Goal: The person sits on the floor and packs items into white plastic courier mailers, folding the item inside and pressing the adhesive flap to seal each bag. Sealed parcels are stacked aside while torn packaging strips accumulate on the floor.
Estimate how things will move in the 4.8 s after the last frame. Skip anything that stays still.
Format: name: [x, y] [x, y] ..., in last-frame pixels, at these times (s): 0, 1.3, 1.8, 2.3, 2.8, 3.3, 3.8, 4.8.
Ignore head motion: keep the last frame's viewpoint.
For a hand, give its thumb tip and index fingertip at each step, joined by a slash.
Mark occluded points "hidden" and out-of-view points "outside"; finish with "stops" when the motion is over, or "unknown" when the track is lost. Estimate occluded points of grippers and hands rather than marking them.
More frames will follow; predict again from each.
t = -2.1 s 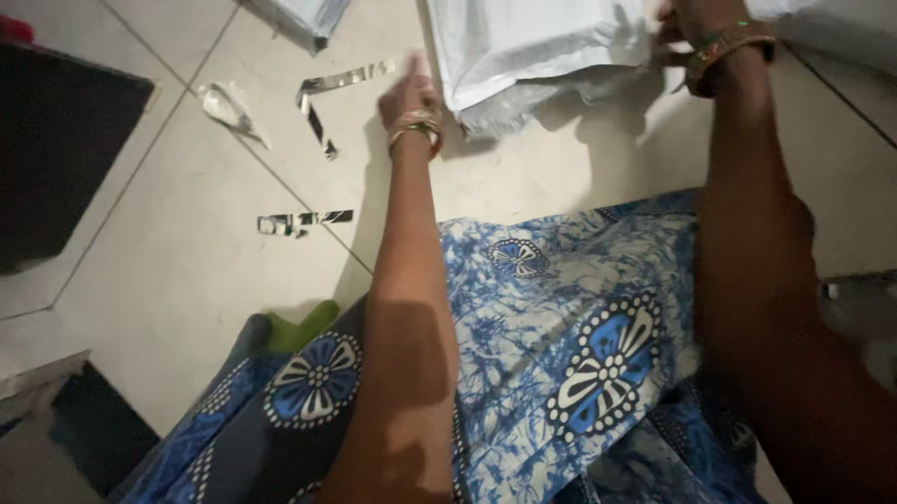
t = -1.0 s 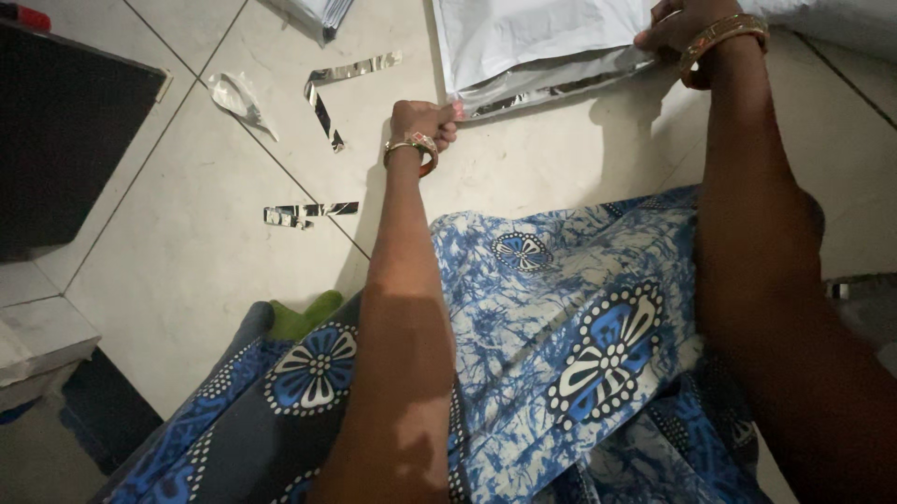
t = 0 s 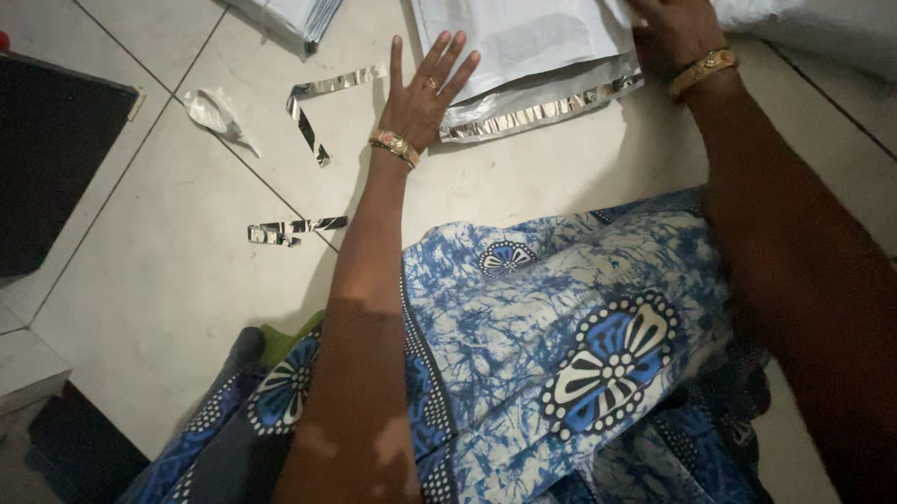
white plastic courier mailer: [530, 49] [513, 42] [541, 23] [528, 32] [524, 49] [521, 51] [521, 51] [516, 58]
silver and black adhesive liner strip: [544, 112] hidden hidden [483, 146] [535, 126] [532, 126] [538, 122] [523, 130]
left hand: [424, 83]/[479, 49] [472, 63]/[456, 80] [452, 29]/[439, 75] [474, 90]/[460, 101] [461, 92]/[456, 89] [451, 101]/[446, 110] [442, 131]/[424, 141] [619, 101]/[619, 88]

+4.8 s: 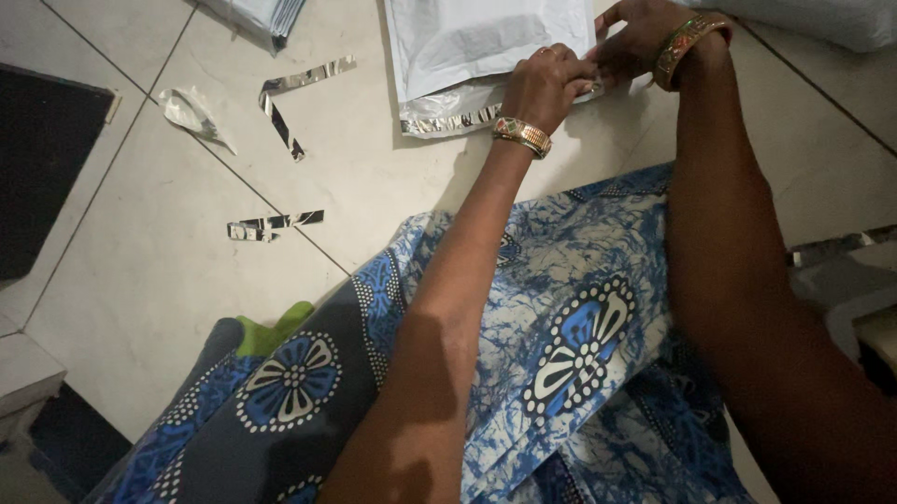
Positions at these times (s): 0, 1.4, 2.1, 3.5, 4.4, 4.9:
white plastic courier mailer: [488, 42] [507, 43] [511, 43] [499, 26] [501, 32] [505, 40]
silver and black adhesive liner strip: [493, 115] [299, 231] [276, 275] stops
left hand: [593, 82]/[592, 68] [289, 177]/[280, 171] [409, 95]/[437, 53] [436, 57]/[415, 103] [446, 80]/[413, 96] [421, 54]/[427, 92]
right hand: [596, 55]/[603, 38] [604, 63]/[621, 41] [620, 59]/[585, 40] outside/[613, 28] [571, 8]/[605, 19] unknown

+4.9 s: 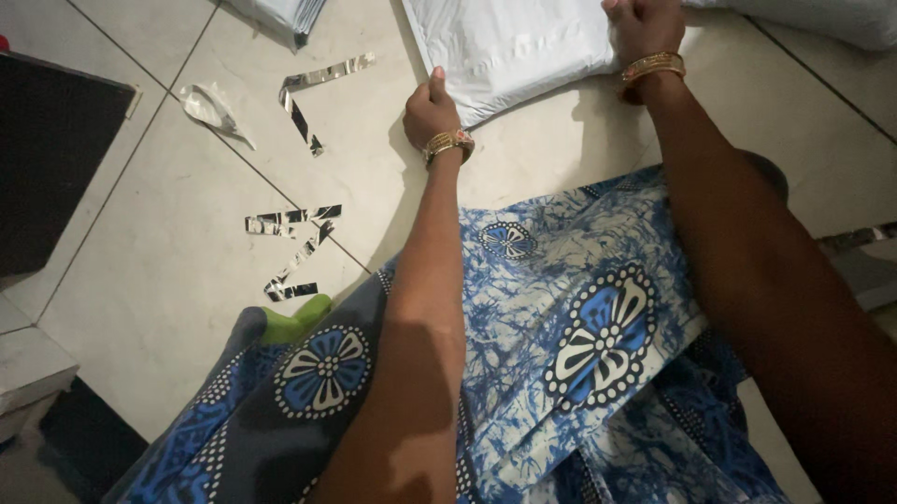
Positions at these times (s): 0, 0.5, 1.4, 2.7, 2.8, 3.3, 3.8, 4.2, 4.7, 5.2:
white plastic courier mailer: [519, 39] [518, 29] [509, 13] [518, 40] [516, 36] [508, 37] [512, 38] [532, 35] [543, 23] [540, 36]
left hand: [437, 52]/[442, 89] [452, 20]/outside [537, 58]/[501, 10] [404, 62]/[440, 117] [418, 65]/[443, 123] [439, 73]/[451, 120] [444, 74]/[453, 118] [451, 13]/[423, 24] [560, 7]/outside [538, 32]/[466, 8]

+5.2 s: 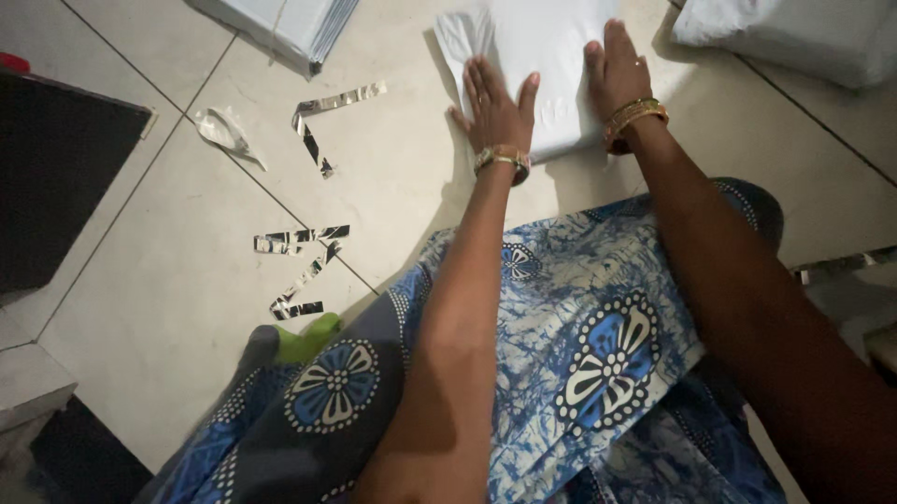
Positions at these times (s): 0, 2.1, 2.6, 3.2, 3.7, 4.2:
white plastic courier mailer: [544, 70] [549, 109] [527, 85] [525, 80] [531, 75] [527, 72]
left hand: [542, 67]/[474, 43] [411, 30]/[404, 27] [549, 44]/[512, 2] [462, 47]/[412, 48] [562, 90]/[515, 51] [478, 98]/[467, 143]

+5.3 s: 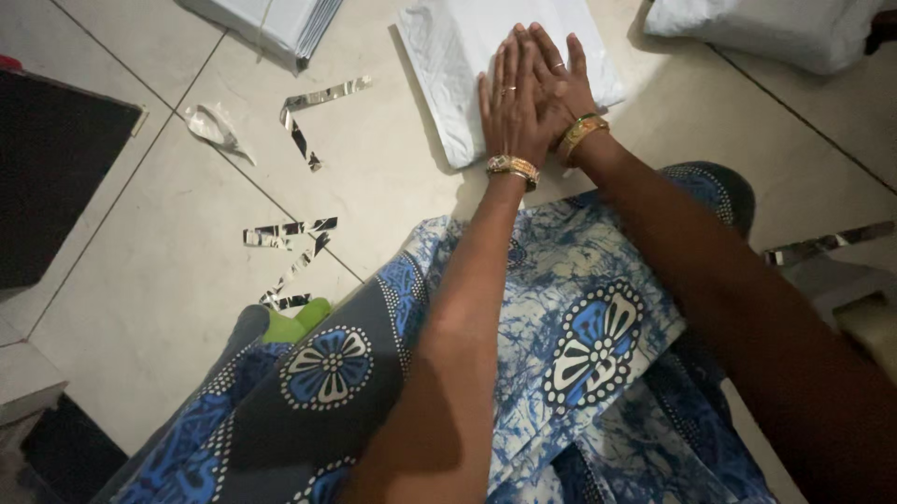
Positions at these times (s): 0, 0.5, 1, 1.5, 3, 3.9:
white plastic courier mailer: [505, 63] [507, 51] [509, 51] [504, 64] [529, 70] [545, 63]
left hand: [570, 76]/[528, 24] [477, 67]/[423, 51] [505, 70]/[461, 39] [437, 100]/[451, 135] [489, 77]/[485, 82] [480, 63]/[500, 113]
right hand: [502, 83]/[502, 22] [580, 35]/outside [543, 44]/outside [599, 13]/[604, 59] [530, 47]/outside [521, 42]/outside

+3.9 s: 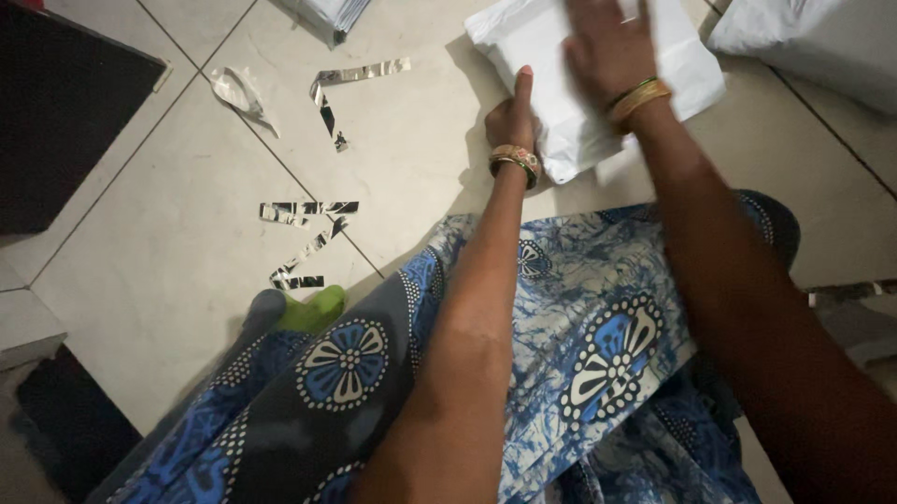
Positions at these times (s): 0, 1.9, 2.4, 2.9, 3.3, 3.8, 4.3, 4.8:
white plastic courier mailer: [591, 67] [617, 15] [567, 71] [561, 76] [552, 77] [571, 86] [563, 82] [548, 77]
left hand: [525, 59]/[536, 113] [566, 36]/outside [587, 41]/outside [581, 73]/[541, 15] [590, 98]/[527, 29] [554, 49]/[512, 11] [489, 61]/[446, 69] [573, 28]/outside

